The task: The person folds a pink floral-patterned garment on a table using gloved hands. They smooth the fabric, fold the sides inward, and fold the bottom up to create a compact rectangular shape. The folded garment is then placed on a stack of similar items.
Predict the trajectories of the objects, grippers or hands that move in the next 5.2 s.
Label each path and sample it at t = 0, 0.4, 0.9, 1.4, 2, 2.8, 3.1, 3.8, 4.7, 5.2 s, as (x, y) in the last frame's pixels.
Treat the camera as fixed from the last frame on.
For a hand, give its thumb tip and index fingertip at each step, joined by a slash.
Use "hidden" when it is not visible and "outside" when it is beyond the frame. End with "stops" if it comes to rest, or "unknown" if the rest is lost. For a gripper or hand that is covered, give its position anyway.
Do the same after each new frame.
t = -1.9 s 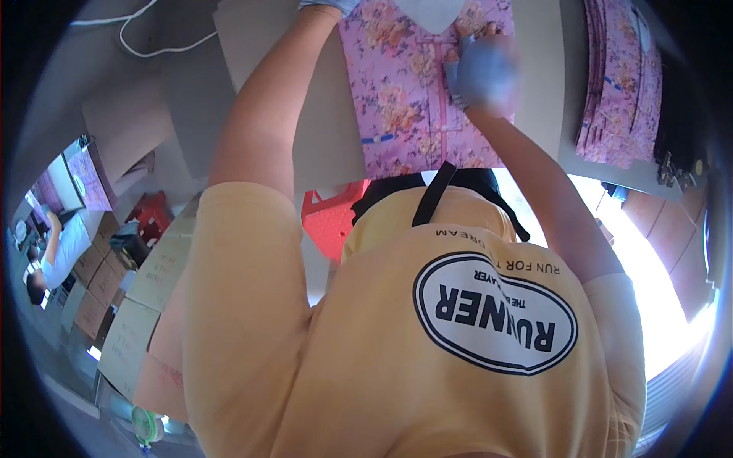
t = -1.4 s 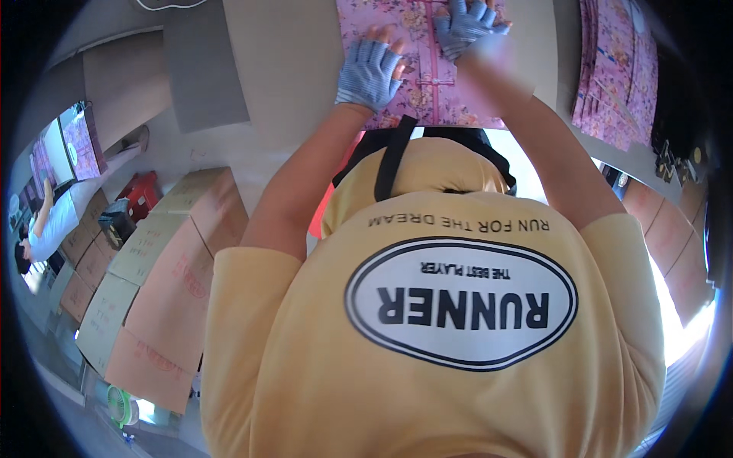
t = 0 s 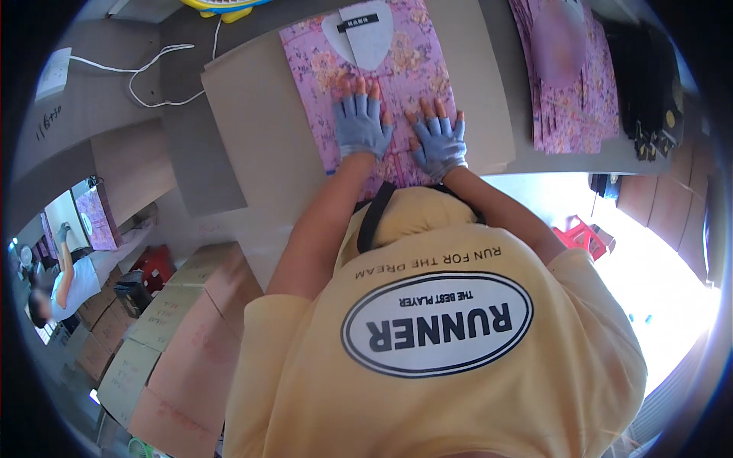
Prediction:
pink floral paper garment: (378, 97) (378, 98) (378, 108) (384, 110) (378, 94) (396, 84) (396, 72) (371, 98) (380, 123) (377, 96)
left hand: (385, 114)/(373, 83) (389, 118)/(377, 87) (385, 112)/(375, 83) (384, 111)/(376, 83) (389, 147)/(383, 115) (412, 137)/(402, 109) (409, 131)/(398, 102) (383, 137)/(366, 111) (374, 143)/(368, 116) (383, 144)/(379, 117)
right hand: (411, 136)/(408, 106) (397, 15)/outside (387, 15)/outside (426, 163)/(408, 143) (411, 47)/(408, 20) outside outside (416, 76)/(408, 51) (431, 112)/(421, 77) (408, 65)/(396, 40)

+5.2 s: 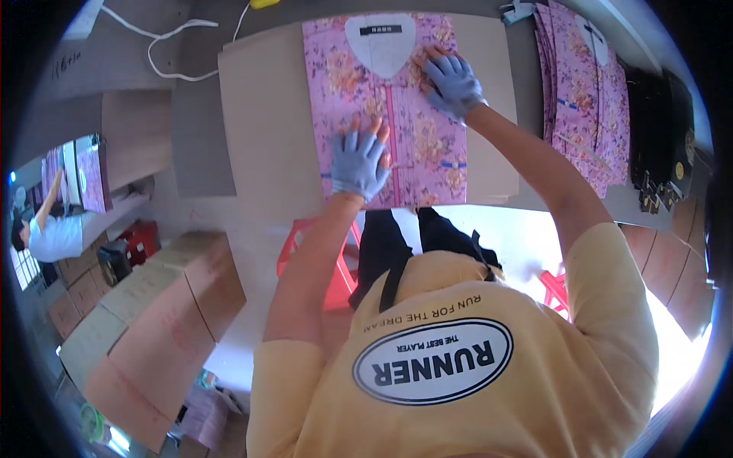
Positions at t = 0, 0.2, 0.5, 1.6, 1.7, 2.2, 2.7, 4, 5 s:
pink floral paper garment: (388, 105) (387, 106) (386, 105) (388, 112) (388, 113) (399, 153) (391, 152) (383, 115) (371, 113)
left hand: (385, 155)/(386, 127) (388, 158)/(388, 129) (382, 142)/(387, 118) (377, 49)/(360, 27) (378, 49)/(361, 27) unknown
right hand: (425, 80)/(418, 52) (390, 32)/(390, 6) (386, 34)/(390, 13) (387, 34)/(385, 15) (386, 35)/(384, 16) (381, 57)/(386, 28) (399, 174)/(397, 130) (396, 33)/(392, 4) (410, 193)/(399, 159)

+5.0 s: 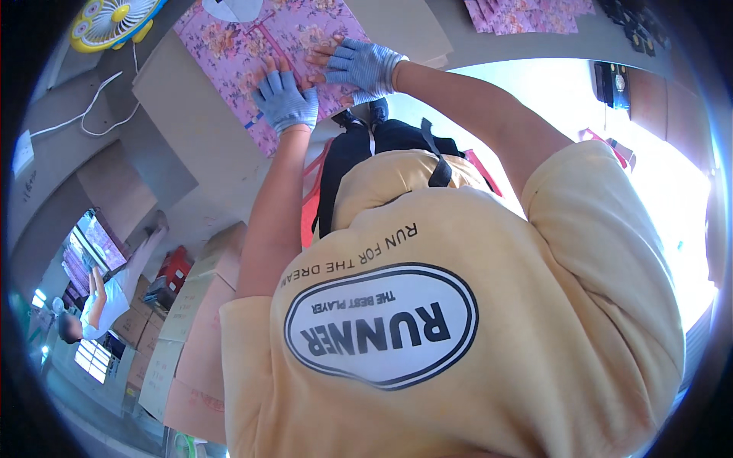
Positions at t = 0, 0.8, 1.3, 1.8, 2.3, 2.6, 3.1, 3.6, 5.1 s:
pink floral paper garment: (275, 55) (298, 58) (300, 51) (310, 12) outside outside stops
pink floral paper garment: hidden hidden hidden hidden (268, 41) (268, 41) (267, 47) (265, 49) (301, 41)
left hand: (305, 80)/(283, 60) (301, 82)/(292, 59) (325, 104)/(313, 79) (339, 63)/(322, 38) (450, 26)/outside (351, 69)/(332, 46) (333, 100)/(329, 80) (271, 128)/(261, 109) (255, 27)/(232, 21)
right hand: (343, 102)/(313, 77) (415, 125)/(411, 122) (401, 101)/(394, 93) (424, 57)/(410, 34) outside outside outside outside outside

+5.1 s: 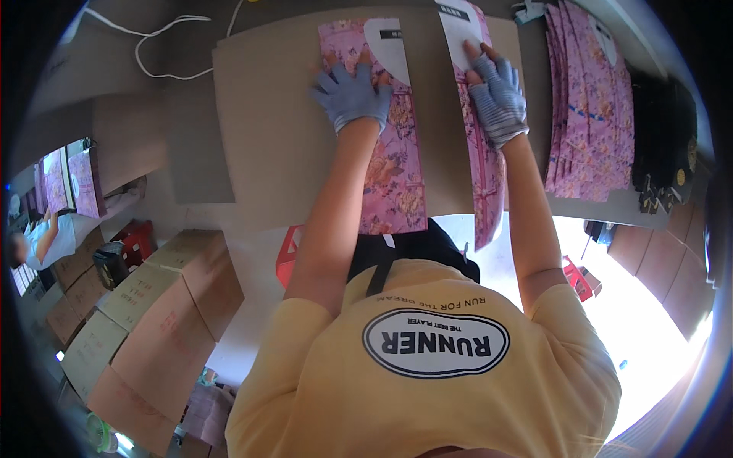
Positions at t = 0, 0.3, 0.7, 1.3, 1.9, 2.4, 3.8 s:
pink floral paper garment: (418, 126) (417, 141) (415, 149) (414, 159) (415, 157) (412, 118) (413, 124)
left hand: (380, 79)/(361, 55) (375, 78)/(359, 52) (370, 76)/(358, 51) (382, 74)/(359, 51) (389, 77)/(359, 54) (418, 140)/(405, 110) (446, 143)/(426, 110)
right hand: (466, 76)/(466, 44) (430, 88)/(442, 51) (412, 95)/(424, 57) (414, 101)/(424, 61) (418, 100)/(428, 63) (433, 161)/(434, 130) (278, 56)/(264, 40)

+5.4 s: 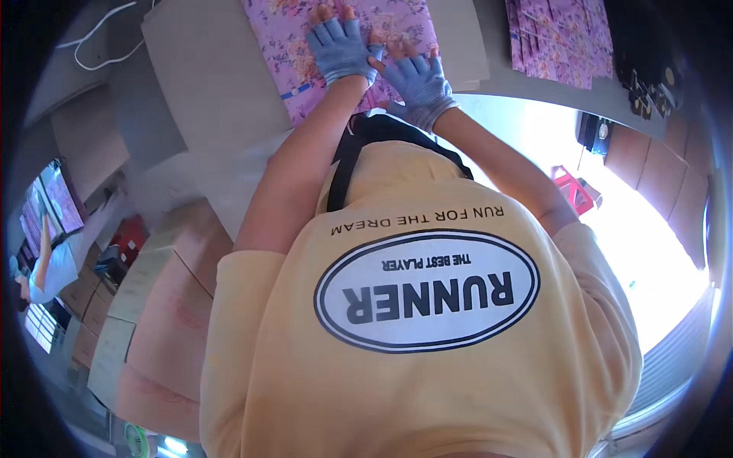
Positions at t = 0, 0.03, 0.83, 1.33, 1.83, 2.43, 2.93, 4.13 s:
pink floral paper garment: (349, 34) (348, 33) (335, 16) (338, 15) (335, 28) (338, 17) (340, 24) (326, 34)
left hand: (377, 40)/(346, 6) (374, 40)/(346, 6) (365, 100)/(357, 36) (373, 115)/(364, 47) (361, 104)/(352, 36) (365, 106)/(356, 41) (365, 101)/(360, 35) (342, 100)/(316, 63)
right hand: (383, 100)/(371, 60) (385, 102)/(374, 60) (385, 74)/(376, 43) outside (363, 1)/outside outside outside (438, 82)/(427, 78)

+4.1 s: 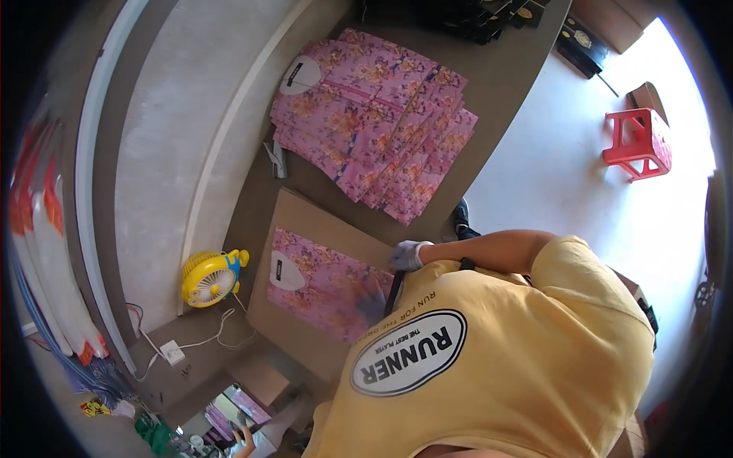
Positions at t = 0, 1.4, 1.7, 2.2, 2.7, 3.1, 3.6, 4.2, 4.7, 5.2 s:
pink floral paper garment: (330, 286) (367, 109) (344, 110) stops
pink floral paper garment: hidden (312, 280) (312, 280) (319, 278) (323, 269) (322, 269) (325, 273) (347, 283) (351, 287) (344, 285)
left hand: (377, 304)/(348, 292) (427, 120)/(409, 99) (360, 241)/(353, 243) (335, 334)/(331, 338) (295, 329)/(297, 331) (304, 280)/(284, 277) (302, 278)/(288, 274) (307, 286)/(285, 277) stops
right hand: (395, 268)/(394, 264) (455, 222)/(448, 221) (382, 233)/(376, 218) (348, 191)/(357, 175) (335, 165)/(340, 165) (301, 249)/(283, 235) (306, 269)/(294, 249) (317, 268)/(302, 250) stops

